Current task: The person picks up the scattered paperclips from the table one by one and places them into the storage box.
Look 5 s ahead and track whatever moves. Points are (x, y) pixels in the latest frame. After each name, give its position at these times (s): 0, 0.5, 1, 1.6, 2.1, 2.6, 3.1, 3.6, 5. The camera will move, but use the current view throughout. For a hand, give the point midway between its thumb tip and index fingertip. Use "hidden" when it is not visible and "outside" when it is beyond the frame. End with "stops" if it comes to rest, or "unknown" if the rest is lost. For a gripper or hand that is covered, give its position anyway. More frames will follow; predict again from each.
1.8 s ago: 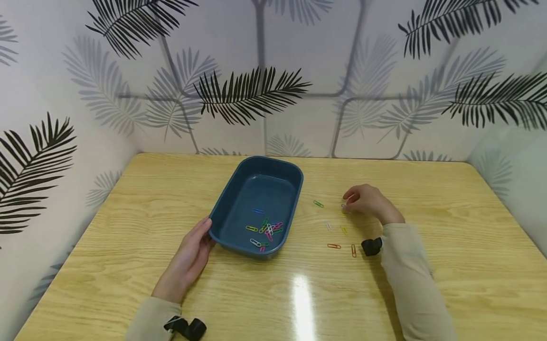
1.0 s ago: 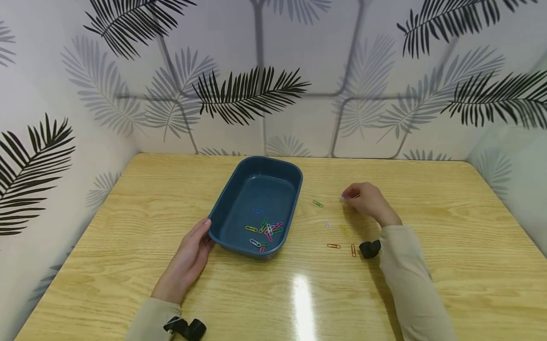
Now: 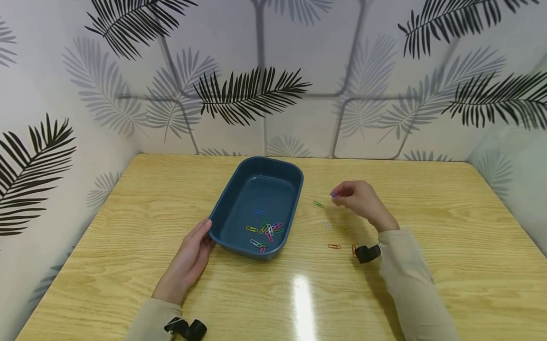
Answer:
blue paperclip: (334, 196) (326, 196) (307, 203) (280, 225) (274, 227) stops
right hand: (329, 195) (322, 195) (305, 202) (281, 220) (276, 222) (277, 221) (278, 220) (307, 220) (345, 245)

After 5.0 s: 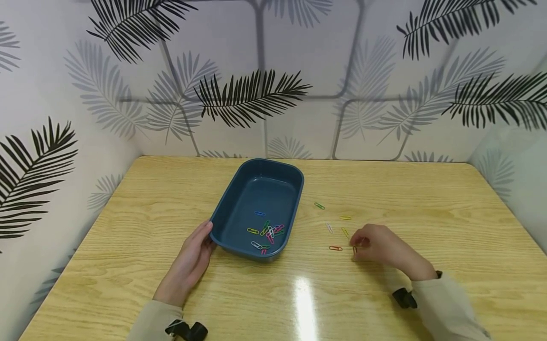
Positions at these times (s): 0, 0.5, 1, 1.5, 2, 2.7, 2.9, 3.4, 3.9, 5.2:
red paperclip: (355, 251) (357, 253) (357, 250) (348, 229) (320, 211) (280, 222) (278, 223) (275, 223) (274, 223) (263, 241)
right hand: (345, 246) (348, 249) (350, 247) (341, 226) (315, 210) (280, 213) (278, 213) (276, 214) (275, 214) (308, 208)

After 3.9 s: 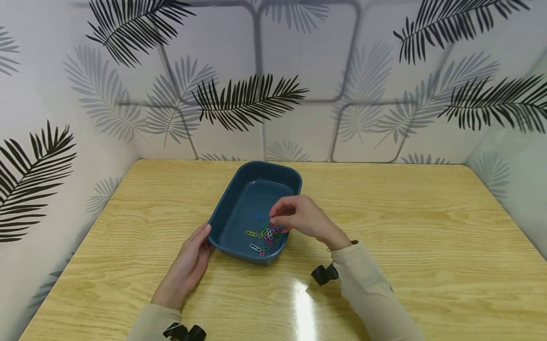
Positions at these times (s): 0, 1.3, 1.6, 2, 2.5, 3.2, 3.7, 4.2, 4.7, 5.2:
red paperclip: (272, 225) (261, 243) stops
yellow paperclip: (343, 235) (343, 235) (343, 235) (343, 235) (343, 235) (343, 231) (346, 217) (337, 201) (317, 191) (295, 190)
right hand: (273, 216) (306, 210) (326, 208) (339, 208) (337, 223) (339, 229) (342, 212) (333, 200) (315, 192) (295, 190)

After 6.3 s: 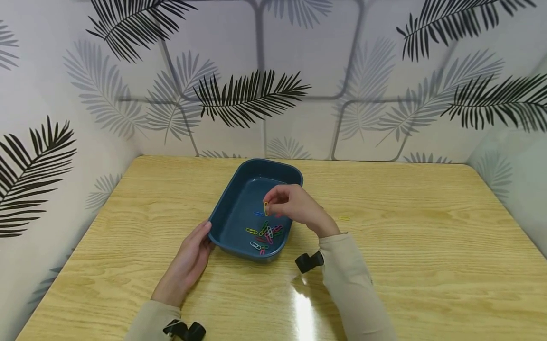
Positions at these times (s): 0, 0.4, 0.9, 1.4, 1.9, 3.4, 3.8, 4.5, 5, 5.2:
yellow paperclip: (266, 208) (266, 212) (266, 232) (266, 232) (266, 232) hidden hidden hidden hidden hidden
red paperclip: (334, 249) (334, 249) (334, 249) (334, 249) (334, 249) (331, 242) (330, 229) (328, 203) (297, 201) (283, 206)
right hand: (267, 205) (268, 209) (269, 206) (279, 206) (315, 212) (328, 237) (328, 224) (325, 201) (296, 200) (283, 204)

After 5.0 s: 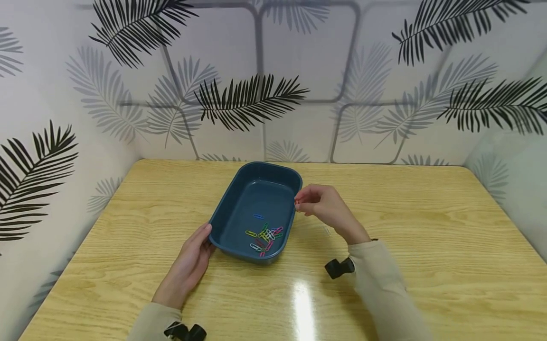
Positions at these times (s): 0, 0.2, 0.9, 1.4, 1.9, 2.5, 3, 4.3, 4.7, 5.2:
red paperclip: (297, 203) (283, 208) (268, 222) (268, 222) (267, 222) (259, 243) stops
right hand: (295, 202) (283, 206) (269, 216) (269, 216) (269, 214) (271, 214) (284, 209) (337, 209) (336, 217) (340, 216)

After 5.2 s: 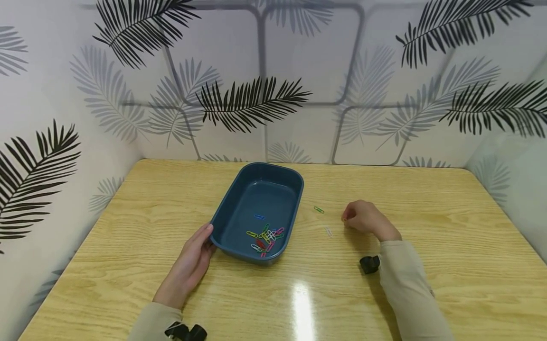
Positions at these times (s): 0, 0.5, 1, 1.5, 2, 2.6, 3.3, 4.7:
yellow paperclip: (344, 221) (345, 220) (339, 210) (328, 208) (309, 215) (282, 234) (278, 236) (246, 236)
right hand: (341, 218) (342, 215) (335, 206) (325, 202) (308, 210) (283, 226) (278, 228) (319, 213)

